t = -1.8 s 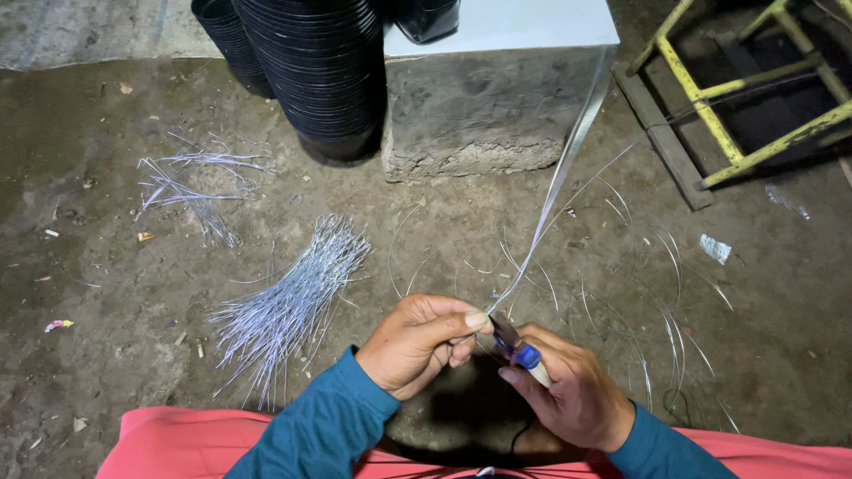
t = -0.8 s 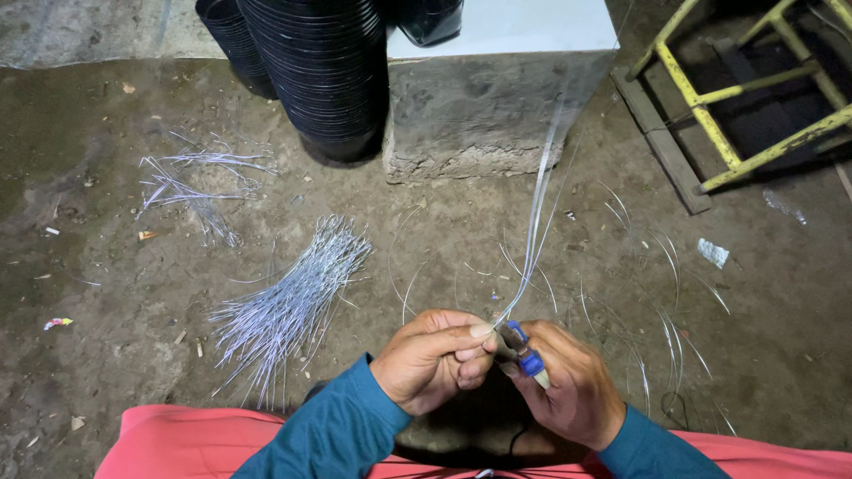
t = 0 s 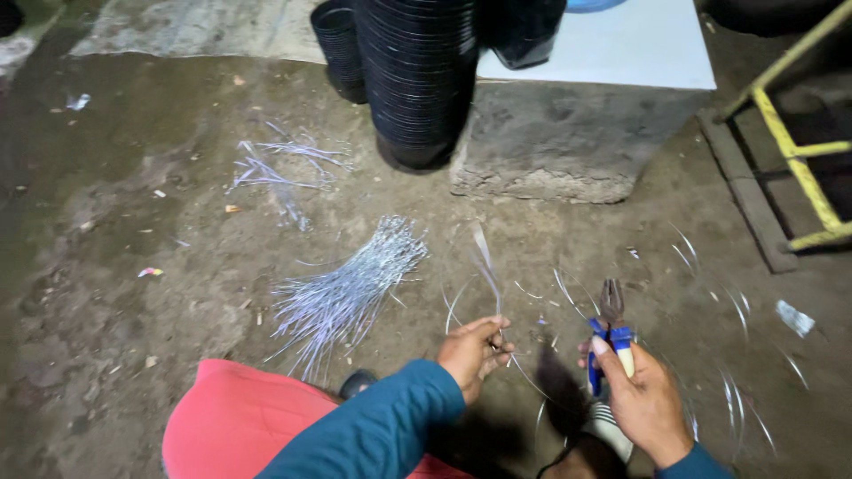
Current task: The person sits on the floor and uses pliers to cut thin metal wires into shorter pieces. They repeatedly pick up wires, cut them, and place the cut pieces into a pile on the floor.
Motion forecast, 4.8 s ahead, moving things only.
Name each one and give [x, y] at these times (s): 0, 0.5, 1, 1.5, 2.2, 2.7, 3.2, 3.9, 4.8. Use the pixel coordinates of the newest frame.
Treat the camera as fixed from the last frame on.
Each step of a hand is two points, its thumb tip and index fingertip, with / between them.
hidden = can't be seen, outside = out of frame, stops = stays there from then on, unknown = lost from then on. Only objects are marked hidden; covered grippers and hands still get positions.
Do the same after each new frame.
pliers with blue and white handles: [611, 338] [568, 342] [559, 343] [573, 358] [554, 387] [586, 343] [587, 345] [589, 363] [593, 379]
bunch of thin metal wires: [498, 303] [499, 301] [514, 304] [492, 299] [445, 272] [516, 290] [528, 308] [524, 334] [307, 152]
left hand: [496, 325]/[505, 327] [509, 328]/[522, 326] [525, 324]/[538, 324] [475, 270]/[484, 269] [426, 238]/[435, 233] [521, 294]/[522, 297] [537, 312]/[538, 314] [533, 328]/[537, 332] [272, 101]/[270, 125]
right hand: [599, 345]/[588, 353] [539, 367]/[542, 356] [535, 362]/[551, 371] [552, 378]/[553, 384] [537, 410]/[532, 414] [578, 356]/[584, 343] [576, 358]/[580, 345] [576, 381]/[584, 394] [588, 395]/[601, 393]

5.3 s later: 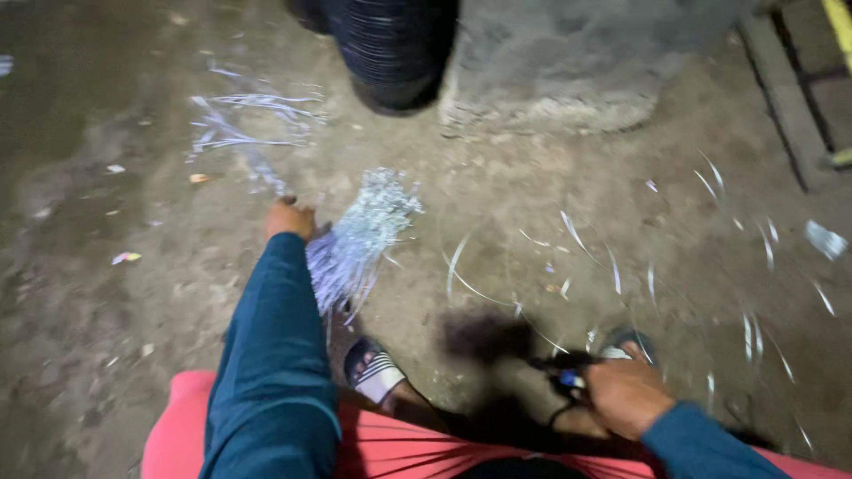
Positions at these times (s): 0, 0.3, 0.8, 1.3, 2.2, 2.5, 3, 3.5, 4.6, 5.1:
pliers with blue and white handles: [570, 379] [554, 396] [533, 417] stops
bunch of thin metal wires: [499, 302] [499, 302] [499, 302] [564, 287] [631, 217] [619, 240] [600, 247] [612, 280] [416, 197] [380, 186]
left hand: [313, 201]/[294, 193] [334, 208]/[313, 194] [332, 214]/[329, 208] [331, 210]/[323, 205] [469, 143]/[484, 141] [516, 187]/[531, 179] [507, 183]/[520, 178] [596, 304]/[618, 282] [426, 205]/[441, 180] [401, 205]/[415, 175]
right hand: [578, 409]/[593, 395] [554, 412]/[557, 410] [538, 357]/[531, 336] [572, 343]/[566, 324] [692, 283]/[685, 279] [650, 291]/[644, 286] [625, 292]/[620, 289] [621, 296]/[615, 278] [547, 339]/[550, 334] unknown

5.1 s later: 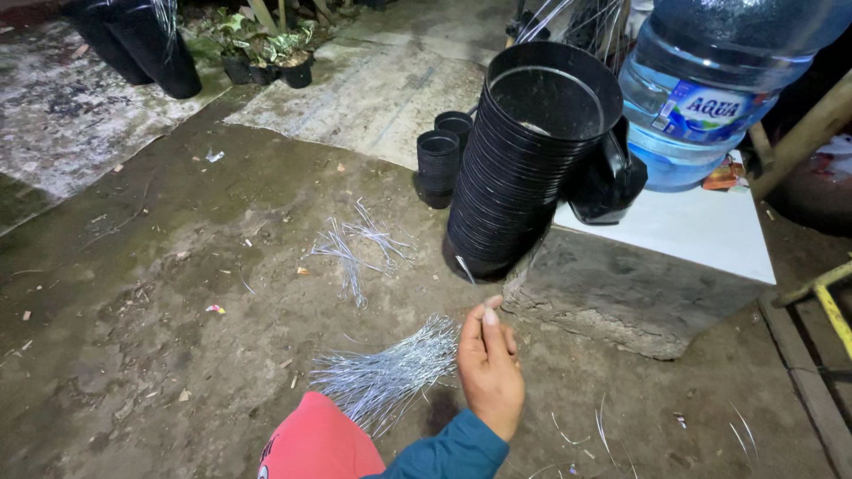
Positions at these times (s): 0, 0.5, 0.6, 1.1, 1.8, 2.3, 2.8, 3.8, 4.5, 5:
bunch of thin metal wires: [482, 301] [499, 305] [502, 309] [493, 358] [501, 352] [614, 454] [614, 475] [630, 469] [637, 465] [607, 459]
left hand: [492, 317]/[504, 302] [507, 322]/[518, 312] [510, 325]/[522, 317] [461, 304]/[471, 299] [475, 318]/[484, 312] [607, 458]/[610, 447] outside [612, 470]/[619, 460] [616, 463]/[623, 453] [610, 450]/[612, 436]

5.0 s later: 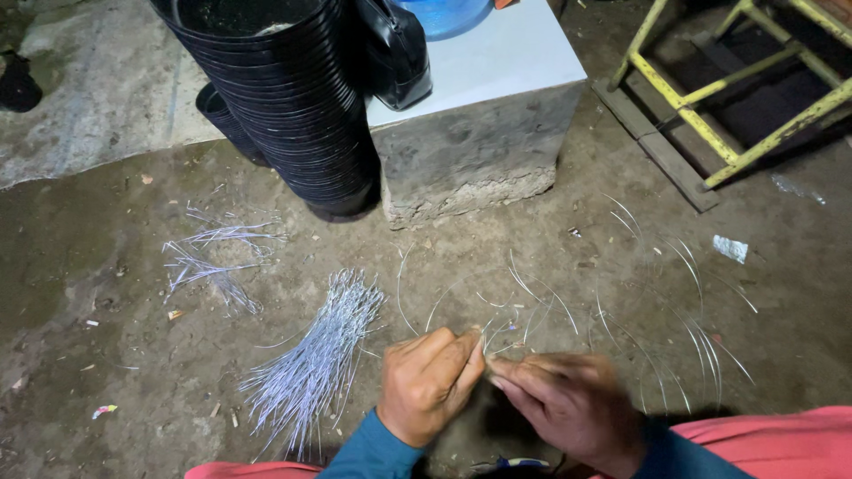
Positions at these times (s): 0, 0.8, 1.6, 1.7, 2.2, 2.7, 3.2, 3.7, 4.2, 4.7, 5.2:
bunch of thin metal wires: [486, 357] [493, 364] [500, 358] [506, 366] [498, 364] [494, 363] [501, 361] [490, 354] [491, 343] [494, 326] [508, 347]
left hand: [483, 347]/[477, 337] [485, 355]/[482, 346] [491, 371]/[492, 364] [493, 380]/[496, 373] [487, 367]/[482, 365] [485, 374]/[489, 373] [493, 378]/[493, 371] [478, 363]/[481, 365] [482, 354]/[485, 348] [482, 337]/[485, 331] [481, 365]/[473, 363]
right hand: [498, 384]/[495, 366] [509, 391]/[506, 382] [524, 373]/[525, 365] [521, 351]/[518, 344] [517, 388]/[514, 379] [506, 363]/[500, 369] [522, 367]/[521, 361] [503, 368]/[491, 367] [501, 367]/[488, 363] [513, 350]/[508, 332] [532, 343]/[552, 358]

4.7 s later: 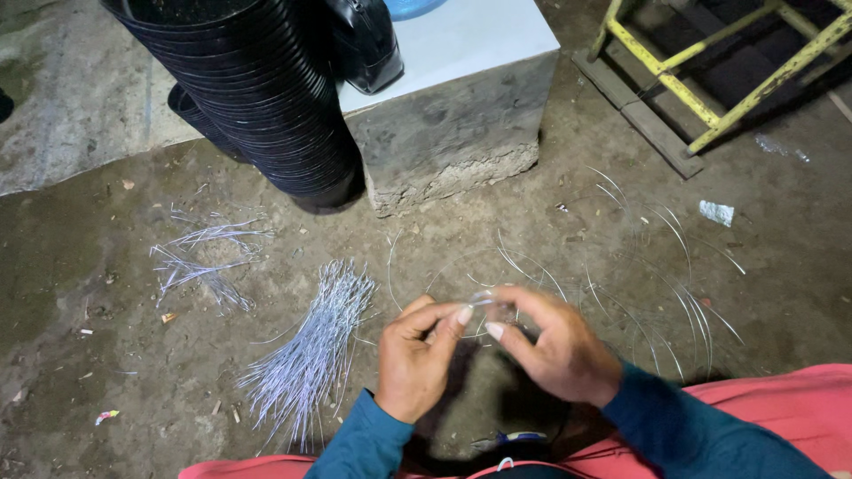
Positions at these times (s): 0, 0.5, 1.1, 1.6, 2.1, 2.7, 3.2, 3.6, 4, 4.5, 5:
pliers with blue and white handles: [516, 438] [516, 438] [516, 438] [516, 438] [504, 443] [493, 410] [477, 367] [468, 365] [467, 367] [469, 369] [481, 361]
bunch of thin metal wires: [477, 305] [492, 325] [558, 251] [450, 344] [391, 282] [342, 256] [363, 229] [428, 217] [471, 250] [464, 249] [433, 293]
left hand: [466, 317]/[468, 310] [467, 344]/[458, 343] [320, 330]/[330, 329] [457, 351]/[468, 347] [428, 339]/[436, 336] [400, 340]/[404, 327] [396, 337]/[397, 327] [410, 353]/[407, 345] [421, 354]/[420, 347] [426, 357]/[426, 353] [426, 352]/[432, 347]
right hand: [495, 327]/[490, 310] [516, 319]/[537, 332] [684, 226]/[690, 241] [468, 365]/[466, 352] [522, 449]/[509, 426] [499, 436]/[496, 419] [482, 389]/[493, 400] [469, 388]/[479, 404] [467, 390]/[472, 378] [471, 390]/[476, 379] [482, 383]/[500, 389]

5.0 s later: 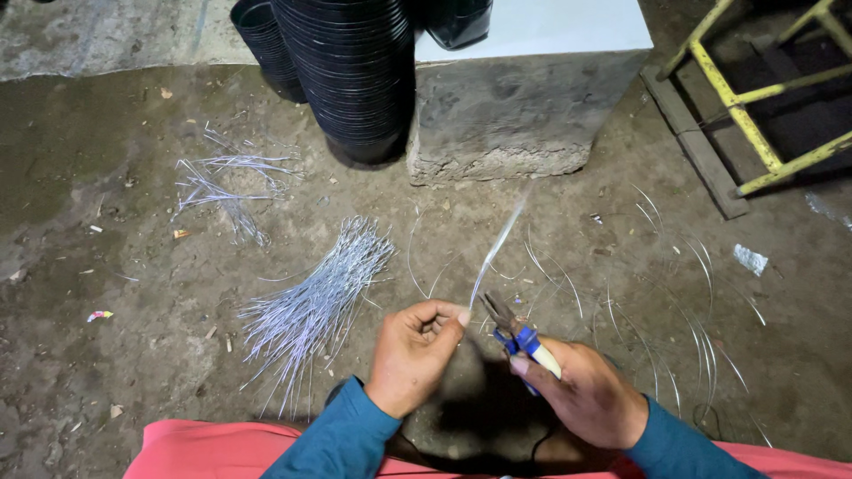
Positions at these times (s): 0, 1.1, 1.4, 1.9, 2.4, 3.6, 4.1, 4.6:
pliers with blue and white handles: [522, 342] [524, 345] [520, 339] [517, 343] [516, 344] [513, 344] [490, 355] [494, 371]
bunch of thin metal wires: [485, 266] [494, 273] [499, 261] [524, 253] [531, 243] [536, 237] [536, 235] [529, 228]
right hand: [516, 364]/[530, 375] [516, 368]/[529, 361] [518, 360]/[520, 342] [510, 365]/[512, 351] [511, 364]/[512, 346] [509, 359]/[510, 344] [487, 373]/[492, 366] [472, 390]/[476, 381]

